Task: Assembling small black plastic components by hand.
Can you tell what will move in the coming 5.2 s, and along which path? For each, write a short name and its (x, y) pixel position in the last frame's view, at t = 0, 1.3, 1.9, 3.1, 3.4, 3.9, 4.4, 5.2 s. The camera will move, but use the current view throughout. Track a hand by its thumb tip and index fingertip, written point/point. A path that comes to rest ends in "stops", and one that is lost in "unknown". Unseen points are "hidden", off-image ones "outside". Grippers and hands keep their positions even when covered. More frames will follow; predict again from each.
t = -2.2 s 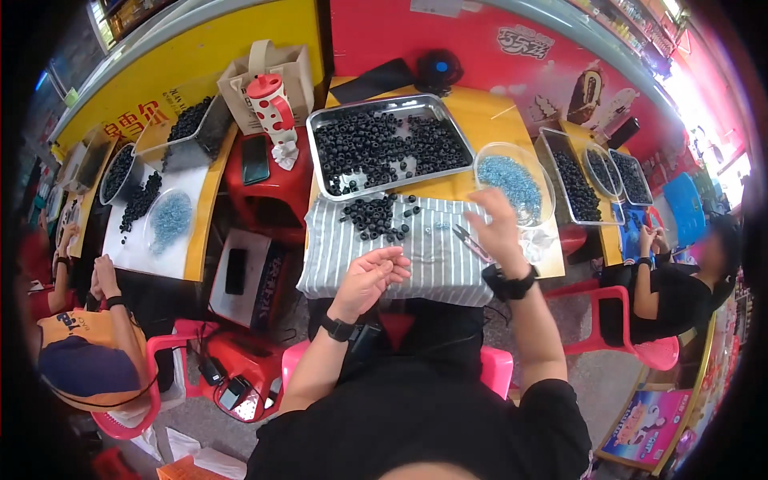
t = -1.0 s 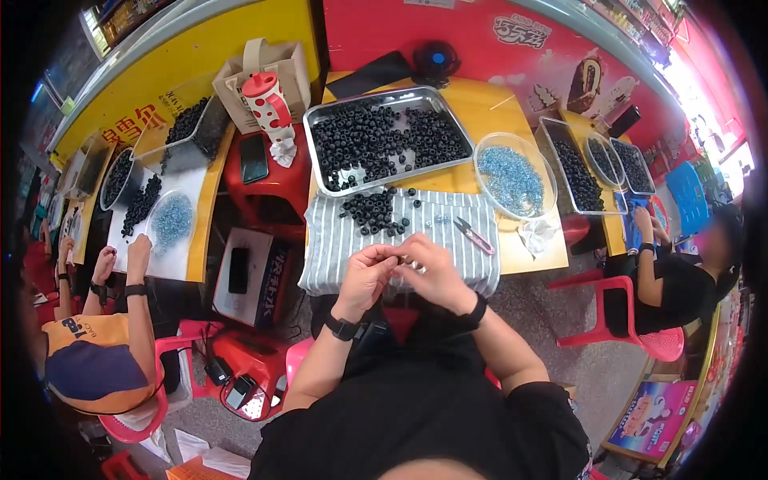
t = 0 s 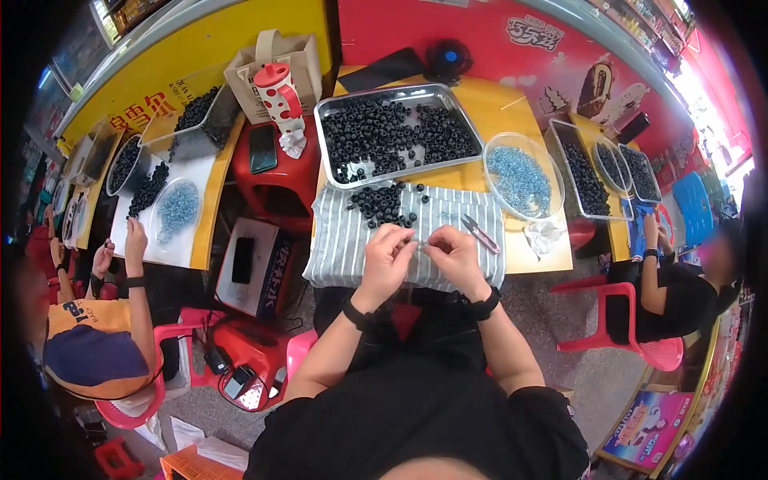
left hand: (413, 245)/(415, 234) (418, 242)/(421, 246) (428, 230)/(433, 223) (426, 227)/(425, 226) (434, 238)/(440, 228) (393, 241)/(392, 235) (397, 241)/(398, 233) (413, 269)/(412, 258)
right hand: (427, 247)/(431, 245) (432, 250)/(431, 249) (442, 238)/(440, 236) (446, 236)/(447, 233) (444, 238)/(445, 235) (444, 253)/(444, 253) (443, 250)/(444, 248) (422, 272)/(427, 270)

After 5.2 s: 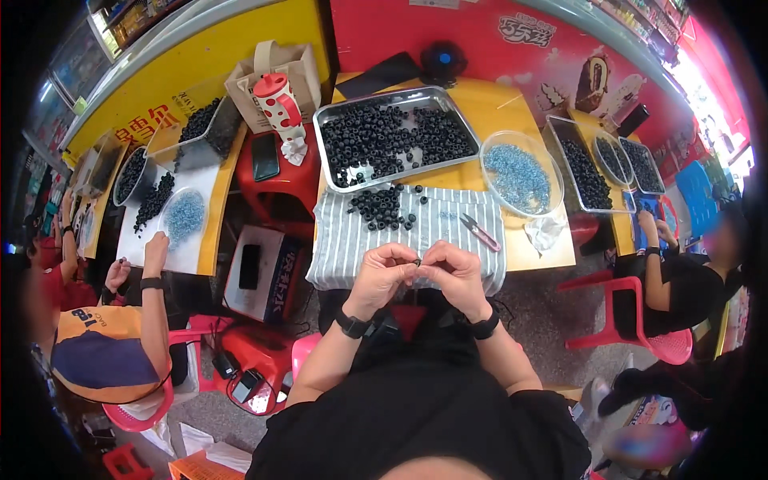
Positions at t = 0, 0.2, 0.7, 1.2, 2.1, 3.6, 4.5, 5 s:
small black plastic cap: (418, 262) (419, 266) (420, 269) (419, 272) (389, 241) (411, 259) (414, 281) (414, 268)
left hand: (412, 267)/(411, 257) (411, 270)/(412, 261) (413, 272)/(416, 263) (409, 274)/(416, 265) (383, 244)/(390, 234) (403, 261)/(410, 249) (409, 277)/(417, 248) (403, 270)/(409, 261)
right hand: (422, 270)/(426, 268) (422, 275)/(426, 273) (423, 275)/(429, 273) (419, 275)/(425, 270) (454, 240)/(451, 236) (417, 266)/(419, 260) (414, 293)/(409, 272) (413, 284)/(422, 277)

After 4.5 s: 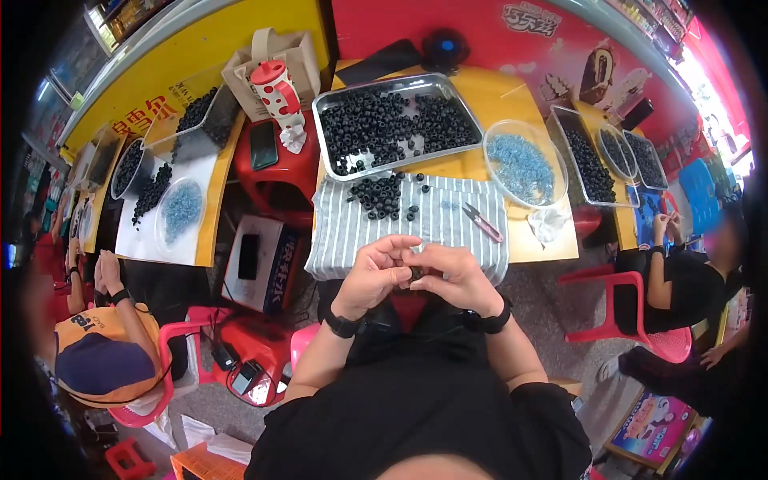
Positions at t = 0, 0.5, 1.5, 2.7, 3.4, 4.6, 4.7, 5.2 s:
small black plastic cap: (409, 216) (409, 216) (409, 216) (409, 216) (391, 243) (405, 243) (403, 244) (396, 235)
left hand: (410, 269)/(418, 239) (404, 261)/(410, 252) (406, 280)/(417, 245) (386, 236)/(392, 228) (383, 240)/(393, 233) (400, 243)/(410, 236) (400, 245)/(410, 236) (390, 237)/(397, 228)
right hand: (415, 286)/(410, 264) (414, 276)/(423, 269) (408, 296)/(418, 282) (433, 231)/(432, 221) (395, 250)/(391, 242) (411, 247)/(416, 244) (411, 246)/(417, 245) (417, 197)/(421, 194)

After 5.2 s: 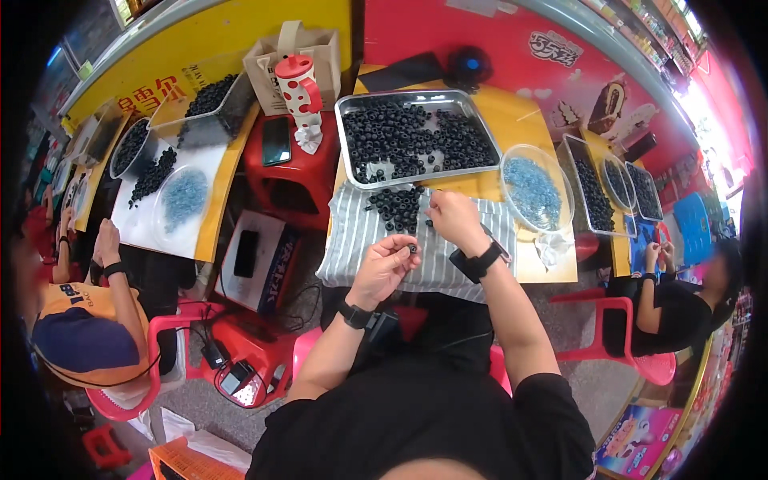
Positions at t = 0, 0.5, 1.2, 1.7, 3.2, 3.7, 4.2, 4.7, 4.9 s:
small black plastic cap: (413, 248) (408, 246) (408, 246) (411, 250) (416, 262) (446, 257) hidden hidden hidden
small black plastic cap: (428, 223) (428, 223) (428, 223) (428, 223) (428, 223) (428, 223) (428, 223) (437, 236) (432, 243)
right hand: (432, 212)/(436, 208) (442, 221)/(443, 220) (430, 233)/(434, 229) (436, 254)/(432, 248) (419, 271)/(412, 255) (452, 262)/(453, 250) (544, 214)/(549, 204) (435, 242)/(438, 236) (434, 251)/(435, 243)

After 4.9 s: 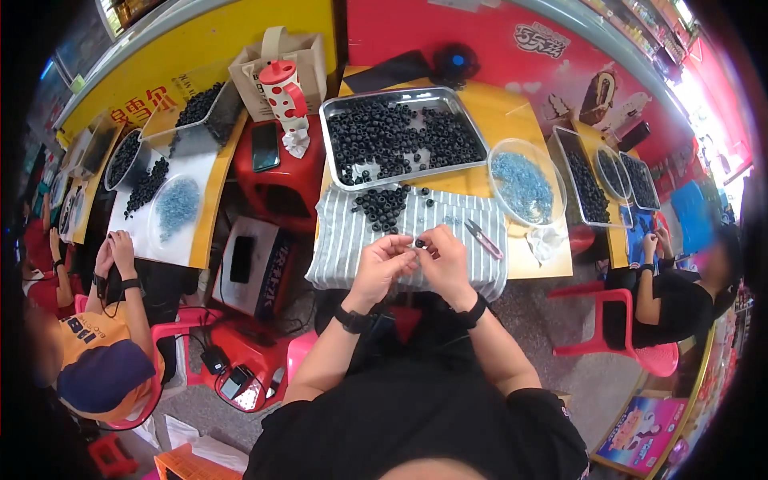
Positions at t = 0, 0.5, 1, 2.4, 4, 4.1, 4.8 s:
small black plastic cap: (419, 242) (404, 242) (415, 248) (403, 244) stops
right hand: (423, 250)/(424, 242) (420, 256)/(421, 242) (419, 251)/(416, 243) (446, 246)/(449, 245) (434, 247)/(438, 243) (434, 247)/(439, 243) (423, 253)/(426, 249)

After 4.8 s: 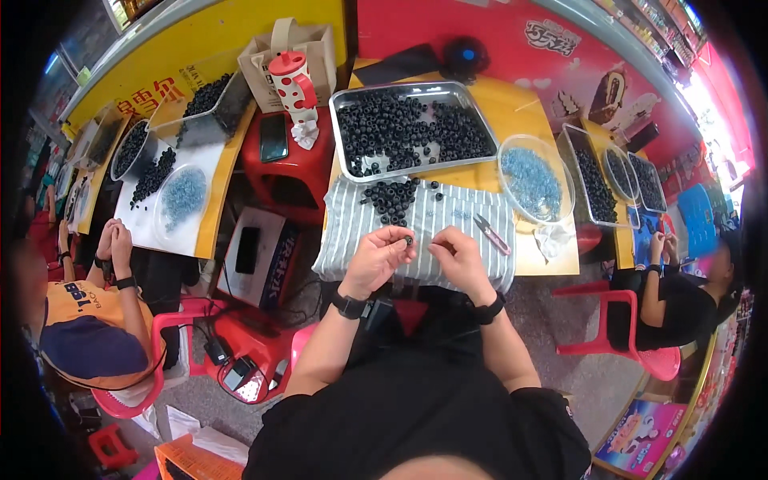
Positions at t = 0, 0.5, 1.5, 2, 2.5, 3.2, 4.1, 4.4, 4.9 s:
small black plastic cap: (408, 240) (413, 245) (414, 251) (413, 249) (414, 255) (421, 252) hidden hidden hidden
left hand: (402, 241)/(410, 233) (406, 249)/(412, 237) (408, 254)/(413, 244) (408, 252)/(413, 242) (410, 253)/(416, 227) (403, 249)/(414, 226) (445, 457)/(477, 441) outside/(505, 464) (415, 290)/(415, 286)
right hand: (430, 246)/(434, 242) (423, 244)/(424, 244) (424, 253)/(426, 250) (422, 253)/(425, 251) (415, 262)/(409, 247) (430, 262)/(425, 250) (606, 203)/(617, 191) (515, 236)/(521, 221) (403, 226)/(410, 221)

